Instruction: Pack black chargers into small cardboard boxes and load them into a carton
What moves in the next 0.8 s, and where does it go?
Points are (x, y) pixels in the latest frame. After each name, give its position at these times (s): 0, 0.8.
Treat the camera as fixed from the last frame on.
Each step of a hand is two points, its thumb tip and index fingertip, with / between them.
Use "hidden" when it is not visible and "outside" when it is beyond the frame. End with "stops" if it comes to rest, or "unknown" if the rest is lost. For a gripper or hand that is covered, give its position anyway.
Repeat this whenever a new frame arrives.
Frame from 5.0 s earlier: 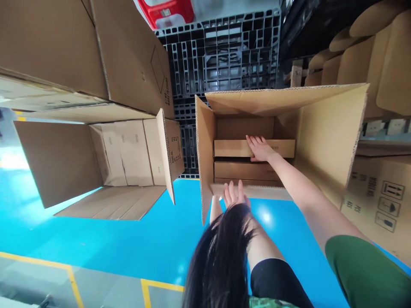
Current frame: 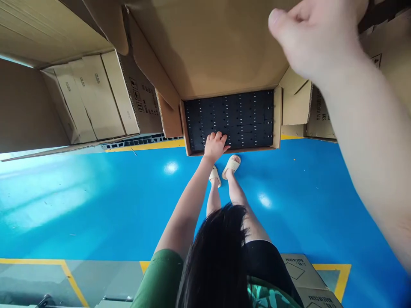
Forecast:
right hand: (273, 17)/outside (237, 148)/(231, 139)

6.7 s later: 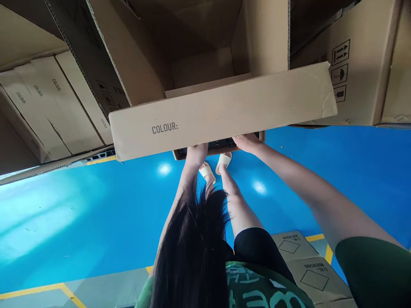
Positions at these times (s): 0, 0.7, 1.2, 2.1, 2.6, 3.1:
black plug charger: hidden (236, 168) (240, 168) (235, 157) hidden hidden
left hand: (208, 133)/(206, 130) (234, 185)/(231, 158) (234, 187)/(237, 155) unknown
right hand: (237, 141)/(231, 132) (239, 186)/(241, 171) (240, 183)/(251, 162) (230, 170)/(237, 146) (238, 145)/(234, 129) (226, 141)/(226, 131)

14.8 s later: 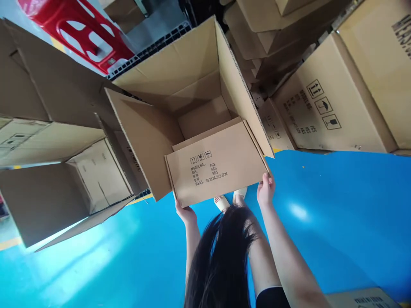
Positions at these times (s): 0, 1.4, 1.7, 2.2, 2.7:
small printed cardboard box of chargers: (217, 164) (222, 179) (218, 175) (199, 142) (198, 103)
left hand: (176, 201)/(178, 192) (165, 207)/(173, 204) (173, 194)/(160, 193) (165, 166)/(162, 147) (172, 124)/(164, 106)
right hand: (265, 174)/(263, 172) (292, 173)/(292, 173) (253, 186)/(239, 166) (237, 130)/(221, 118) (219, 98)/(207, 85)

